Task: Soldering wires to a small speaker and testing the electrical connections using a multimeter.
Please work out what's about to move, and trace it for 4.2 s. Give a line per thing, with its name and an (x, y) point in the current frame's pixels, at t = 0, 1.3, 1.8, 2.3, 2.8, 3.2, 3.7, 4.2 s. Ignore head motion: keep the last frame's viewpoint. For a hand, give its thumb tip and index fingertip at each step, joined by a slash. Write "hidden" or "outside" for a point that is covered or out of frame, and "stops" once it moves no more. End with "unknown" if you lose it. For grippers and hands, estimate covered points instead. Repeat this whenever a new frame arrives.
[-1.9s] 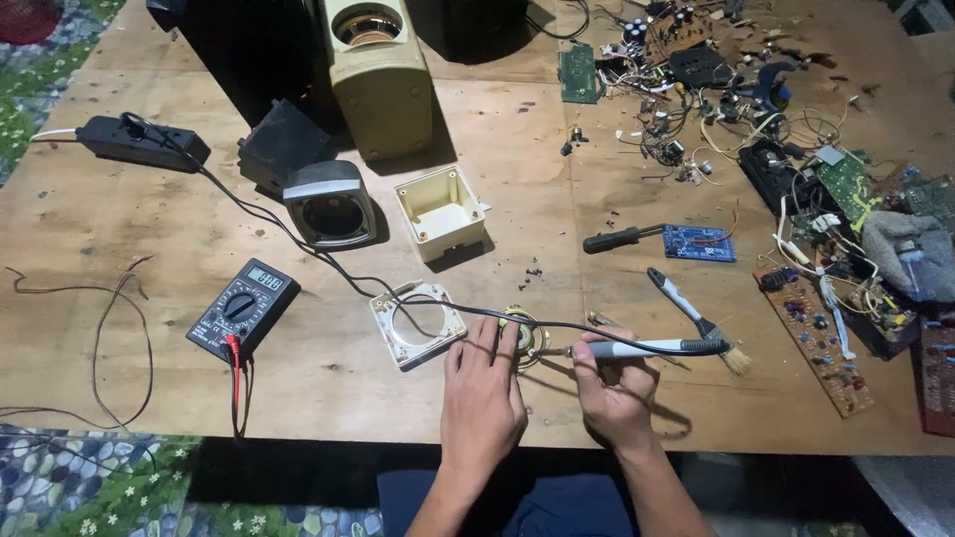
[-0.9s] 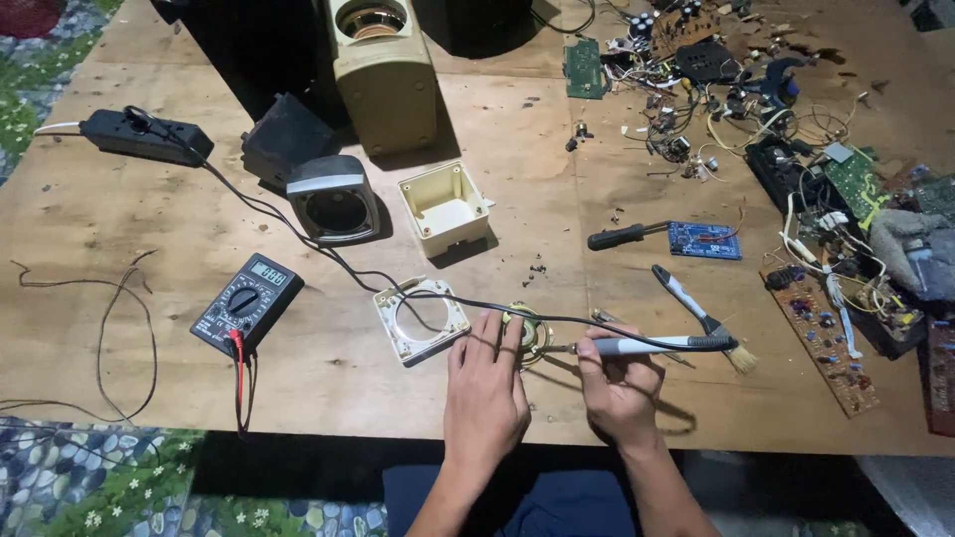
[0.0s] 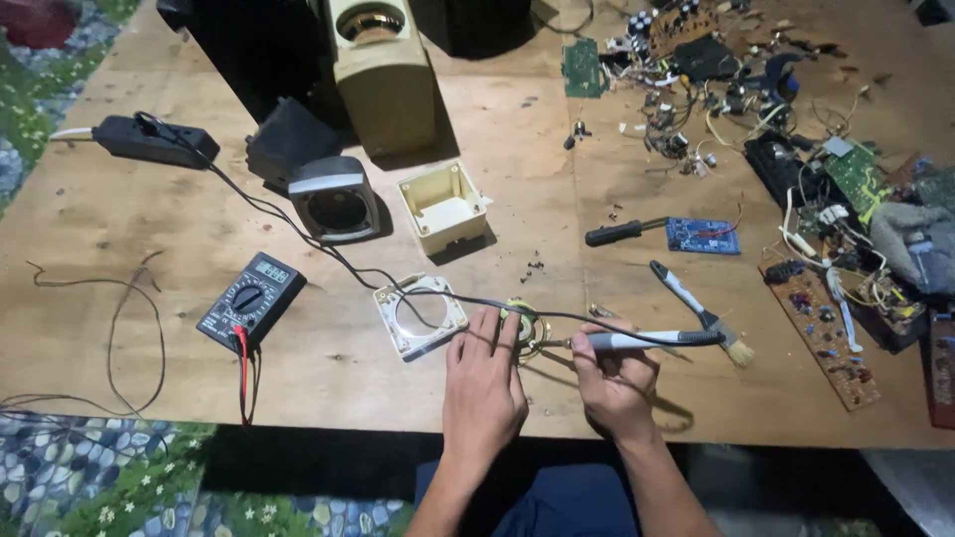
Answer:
grey and white soldering iron: (628, 340) (621, 347) (619, 345) (617, 349) (605, 353) (595, 331) hidden hidden
left hand: (514, 359)/(511, 310) (507, 355)/(505, 309) (506, 355)/(505, 310) (507, 357)/(506, 311) (506, 361)/(505, 315) (505, 370)/(486, 321) (513, 367)/(501, 320) (525, 369)/(517, 345)
right hand: (579, 340)/(583, 328) (590, 339)/(595, 333) (591, 341)/(590, 335) (591, 342)/(590, 334) (591, 345)/(597, 338) (608, 278)/(623, 265) unknown

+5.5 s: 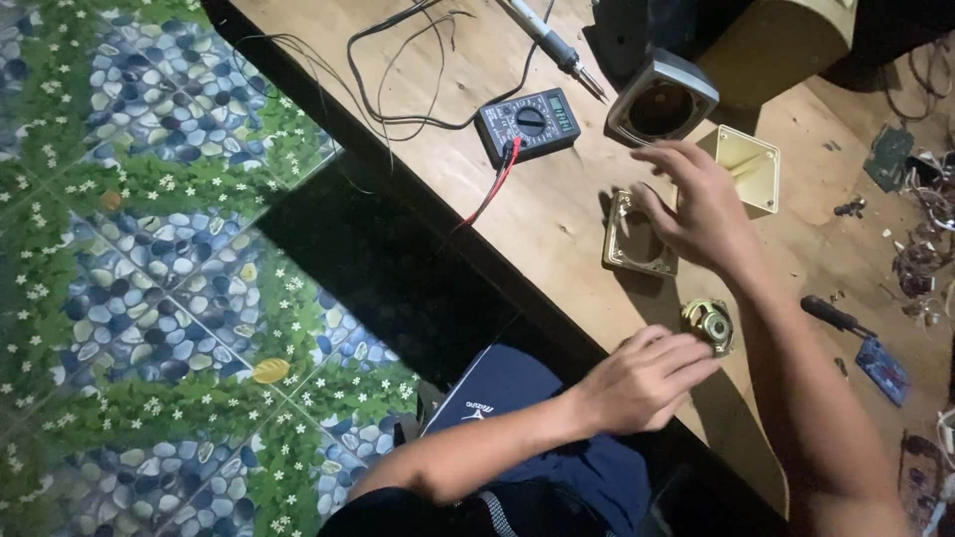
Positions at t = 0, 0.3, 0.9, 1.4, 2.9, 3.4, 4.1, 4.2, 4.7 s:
red multimeter probe: hidden hidden hidden (455, 370) (574, 525) (566, 464) (706, 380) (719, 354) (717, 371)
black multimeter probe: hidden hidden hidden (520, 411) (569, 461) (620, 496) (762, 393) (762, 397) (759, 366)
left hand: (675, 375)/(696, 366) (481, 309)/(446, 279) (432, 296)/(439, 298) (505, 323)/(508, 368) (587, 456)/(580, 492) (574, 486)/(573, 489) (682, 341)/(698, 370) (693, 336)/(704, 365) (677, 331)/(698, 356)
right hand: (644, 196)/(642, 163) (665, 361)/(649, 325) (549, 425)/(540, 408) (503, 406)/(501, 393) (583, 523)/(599, 468) (607, 493)/(602, 484) (763, 388)/(760, 383) (765, 390)/(762, 381) (714, 375)/(740, 368)

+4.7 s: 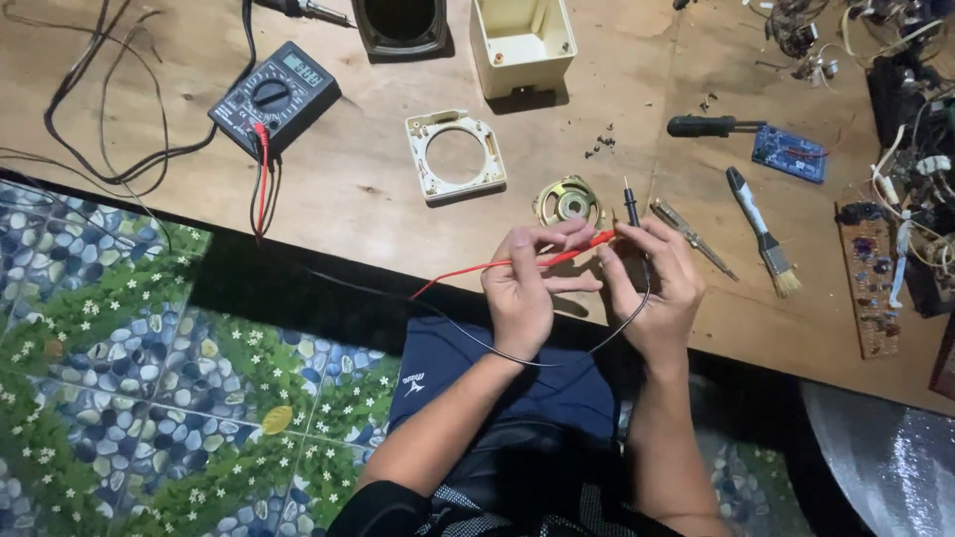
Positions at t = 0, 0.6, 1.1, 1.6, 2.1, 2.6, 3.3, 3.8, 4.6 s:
red multimeter probe: (582, 248) (554, 278) (554, 250) (561, 245) (561, 244) (562, 243) (561, 246) (555, 258) (553, 258)
black multimeter probe: (634, 219) (616, 246) (631, 245) (631, 254) stops
left hand: (526, 229)/(562, 242) (567, 252)/(564, 232) (553, 235)/(555, 257) (562, 225)/(557, 254) (560, 223)/(554, 248) (562, 226)/(555, 253) (562, 227)/(555, 254) (584, 229)/(568, 245) (573, 226)/(556, 264)
right hand: (600, 248)/(616, 230) (589, 260)/(595, 248) (621, 252)/(622, 239) (629, 243)/(614, 240) stops

